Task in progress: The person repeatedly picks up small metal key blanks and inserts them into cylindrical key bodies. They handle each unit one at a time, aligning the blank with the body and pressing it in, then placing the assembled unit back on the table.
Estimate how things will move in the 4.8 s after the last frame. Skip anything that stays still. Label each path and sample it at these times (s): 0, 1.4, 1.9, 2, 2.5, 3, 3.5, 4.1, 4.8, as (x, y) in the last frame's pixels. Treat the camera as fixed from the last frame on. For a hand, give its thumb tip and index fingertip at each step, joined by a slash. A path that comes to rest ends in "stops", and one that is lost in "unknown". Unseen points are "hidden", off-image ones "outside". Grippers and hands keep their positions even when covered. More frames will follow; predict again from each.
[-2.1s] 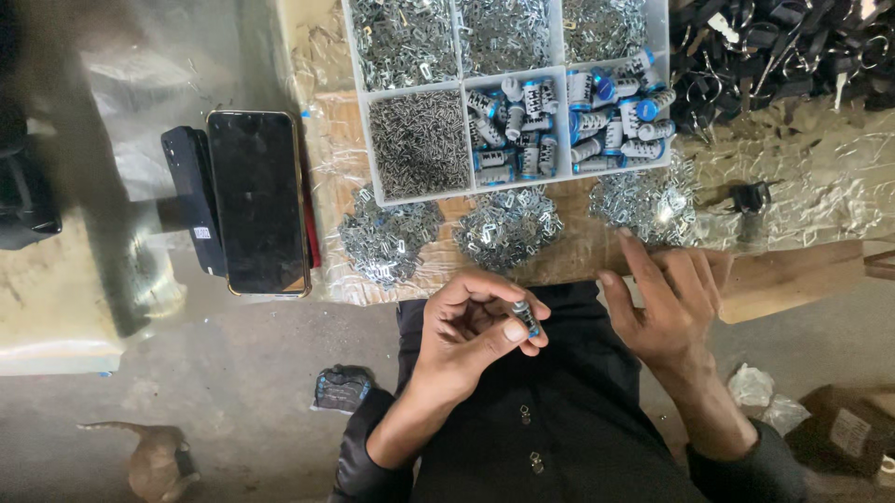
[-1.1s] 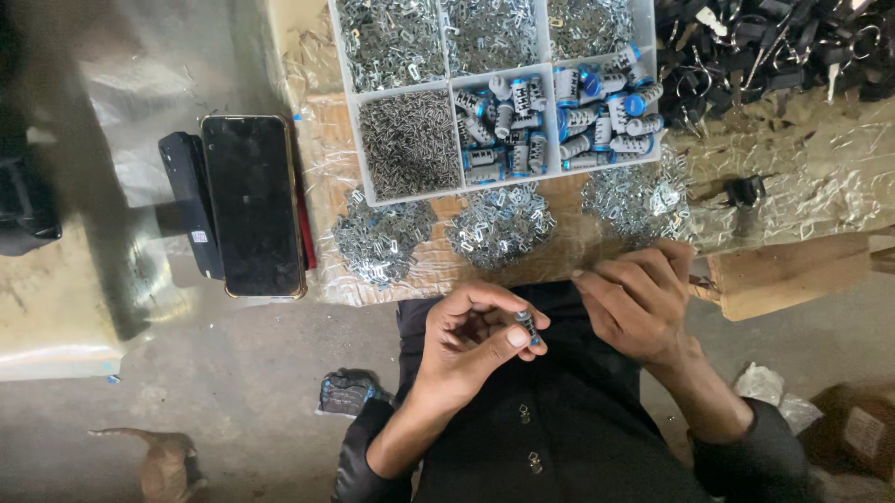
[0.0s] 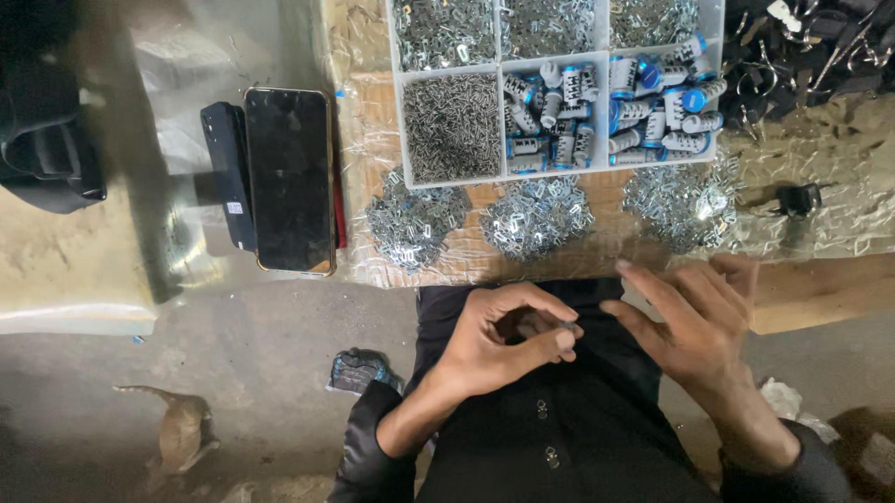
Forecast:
grey lock cylinder with blue cap: (568, 331) (566, 320) (569, 317) (568, 317) (528, 325) (507, 316) (528, 318) (429, 321) (466, 318)
left hand: (568, 340)/(573, 320) (561, 324)/(565, 302) (562, 323)/(567, 304) (565, 332)/(570, 313) (525, 332)/(527, 313) (506, 327)/(504, 303) (521, 323)/(523, 300) (431, 325)/(428, 308) (462, 326)/(462, 304)
right hand: (605, 308)/(623, 278) (613, 290)/(615, 288) (569, 324)/(584, 316) (573, 336)/(588, 323) (567, 295)/(579, 259) (579, 285)/(592, 267) (527, 316)/(537, 309) (463, 316)/(457, 258) (465, 309)/(464, 306)

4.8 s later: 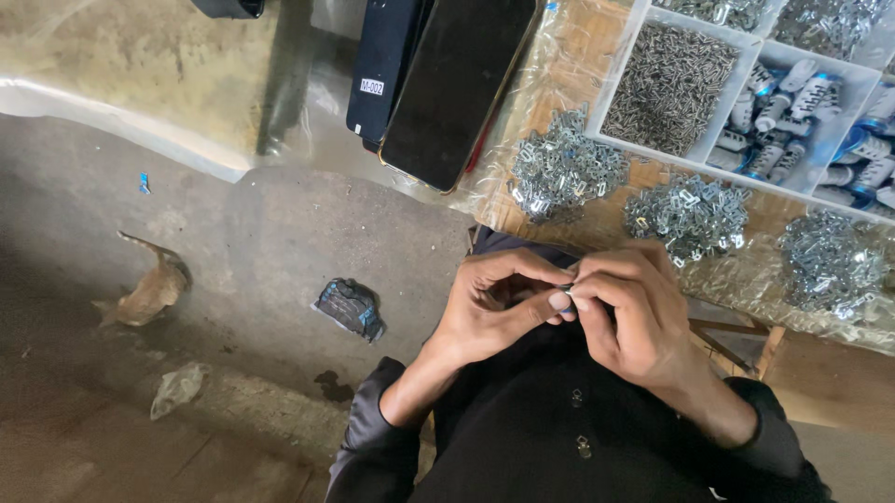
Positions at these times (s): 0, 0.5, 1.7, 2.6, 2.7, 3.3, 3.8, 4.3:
grey lock cylinder with blue cap: (566, 296) (528, 281) (635, 350) (618, 329) (625, 326) (688, 355) (654, 308) hidden
key with black head: outside outside outside outside outside (811, 320) (694, 308) hidden
left hand: (559, 303)/(567, 281) (524, 286)/(527, 269) (625, 358)/(645, 333) (617, 344)/(625, 317) (627, 342)/(634, 313) (680, 370)/(690, 340) (640, 311)/(642, 293) (606, 270)/(615, 262)
right hand: (572, 287)/(582, 284) (562, 283)/(580, 236) outside outside outside (687, 345)/(678, 291) (714, 353)/(694, 336) outside

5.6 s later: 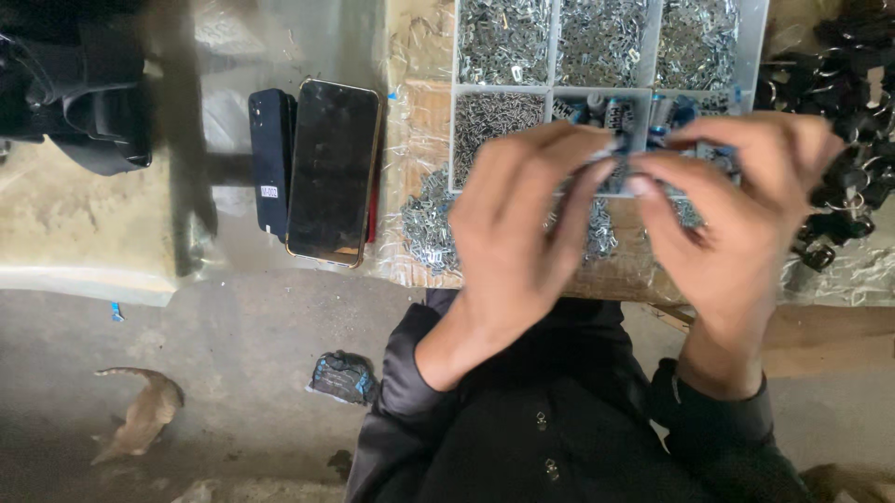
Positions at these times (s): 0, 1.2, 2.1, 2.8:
grey lock cylinder with blue cap: (620, 163) (495, 166) (470, 158) (487, 159)
left hand: (595, 171)/(594, 140) (486, 178)/(485, 146) (462, 169)/(457, 134) (478, 172)/(475, 142)
right hand: (637, 178)/(653, 154) (507, 157)/(515, 153) (521, 115)/(553, 136) (523, 135)/(538, 147)

